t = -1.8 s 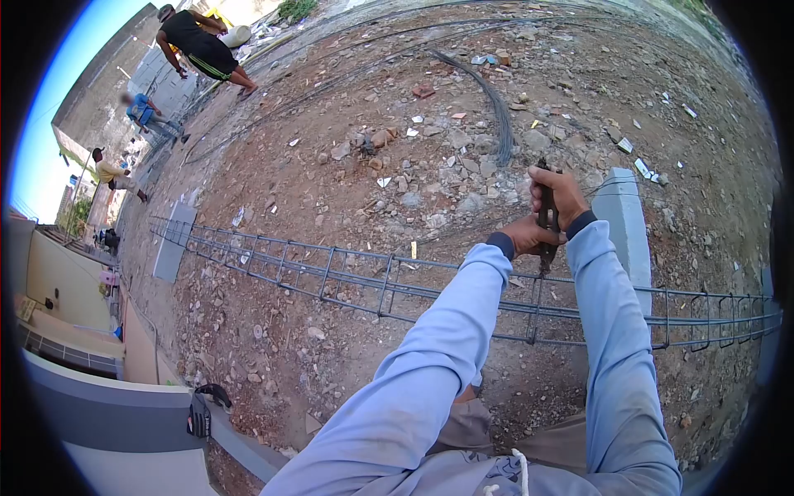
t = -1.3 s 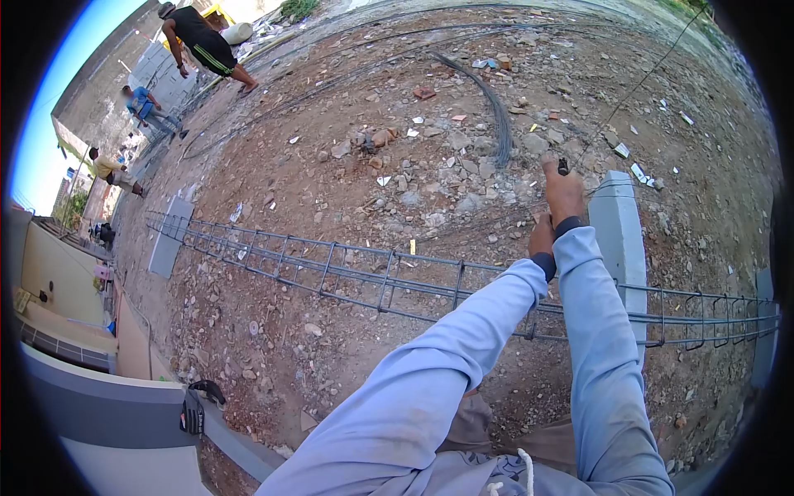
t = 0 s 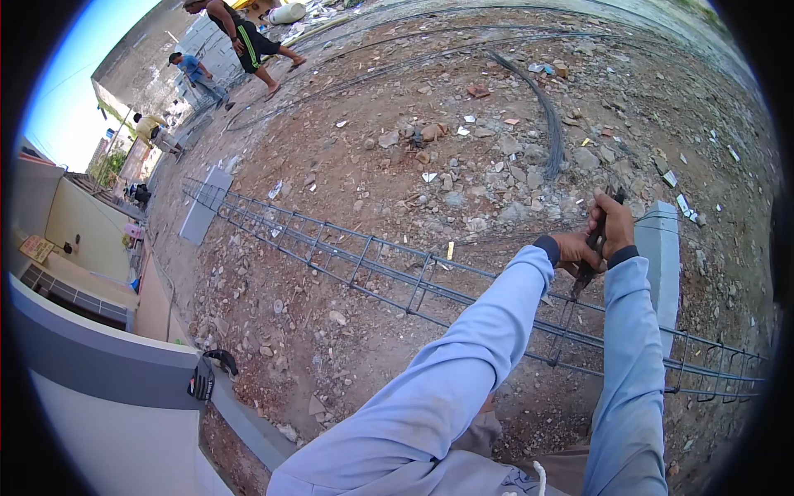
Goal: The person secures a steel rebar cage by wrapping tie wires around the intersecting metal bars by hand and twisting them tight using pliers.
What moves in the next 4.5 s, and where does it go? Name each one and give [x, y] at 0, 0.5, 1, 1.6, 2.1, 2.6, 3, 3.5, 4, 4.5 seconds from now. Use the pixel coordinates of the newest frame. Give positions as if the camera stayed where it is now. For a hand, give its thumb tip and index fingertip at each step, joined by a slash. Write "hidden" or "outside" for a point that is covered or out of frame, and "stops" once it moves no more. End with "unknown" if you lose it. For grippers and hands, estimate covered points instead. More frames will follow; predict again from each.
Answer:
dark metal pliers: [595, 244] [603, 231] [597, 242] [593, 241] [598, 224] [588, 241] [589, 238] [597, 227] [596, 241] [599, 242]
left hand: [600, 270]/[604, 262] [599, 252]/[592, 246] [601, 270]/[610, 263] [596, 268]/[608, 263] [603, 262]/[607, 255] [595, 262]/[602, 255] [593, 264]/[600, 257] [590, 273]/[596, 256] [599, 272]/[608, 267] [603, 274]/[608, 269]
right hand: [598, 190]/[600, 209] [599, 181]/[614, 204] [599, 211]/[591, 212] [592, 195]/[589, 205] [584, 193]/[610, 205] [580, 202]/[595, 211] [581, 200]/[579, 200] [592, 188]/[604, 208] [600, 212]/[591, 214] [600, 198]/[594, 208]

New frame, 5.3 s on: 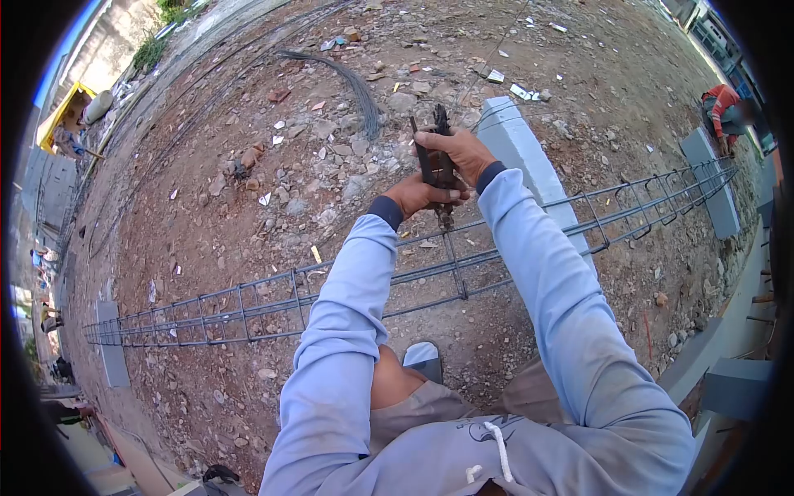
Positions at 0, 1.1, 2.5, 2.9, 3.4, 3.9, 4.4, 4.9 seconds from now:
dark metal pliers: [438, 169] [439, 152] [442, 166] [440, 168] [440, 142] [440, 171] [461, 163] [530, 178]
thin tie wire: [469, 89] hidden hidden hidden hidden [500, 77] [511, 108] [523, 145]
left hand: [456, 195]/[461, 185] [451, 180]/[437, 174] [462, 183]/[461, 177] [458, 188]/[460, 185] [463, 186]/[453, 166] [456, 201]/[457, 189] [470, 188]/[472, 189] [546, 189]/[547, 197]
right hand: [420, 134]/[417, 137] [414, 128]/[447, 125] [440, 119]/[441, 135] [433, 119]/[422, 134] [427, 119]/[451, 130] [428, 138]/[431, 144] [461, 143]/[479, 143] [563, 154]/[561, 162]

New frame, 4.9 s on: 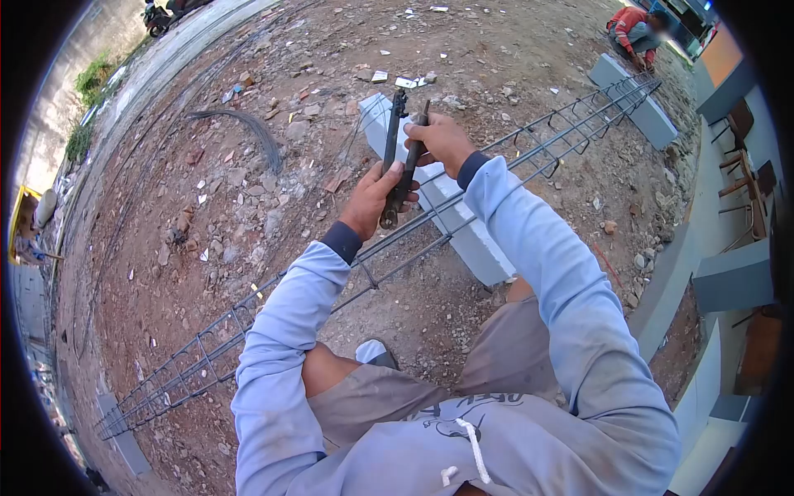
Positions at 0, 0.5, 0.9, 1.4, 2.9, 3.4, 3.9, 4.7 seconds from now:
dark metal pliers: [402, 159] [525, 196] [561, 235] [541, 254] stops
thin tie wire: [362, 134] [515, 170] [510, 206] [504, 197] [410, 186] stops
left hand: [394, 163]/[407, 170] [525, 195]/[527, 204] [525, 215]/[525, 220] [507, 213]/[506, 202] [410, 177]/[394, 194] [415, 183]/[405, 199] [413, 181]/[410, 197] [413, 186]/[411, 194]
right hand: [407, 126]/[409, 133] [573, 180]/[562, 172] [607, 202]/[596, 203] [577, 206]/[583, 190] [466, 209]/[466, 206] [439, 204]/[441, 202] [427, 194]/[431, 195] [426, 184]/[429, 189]

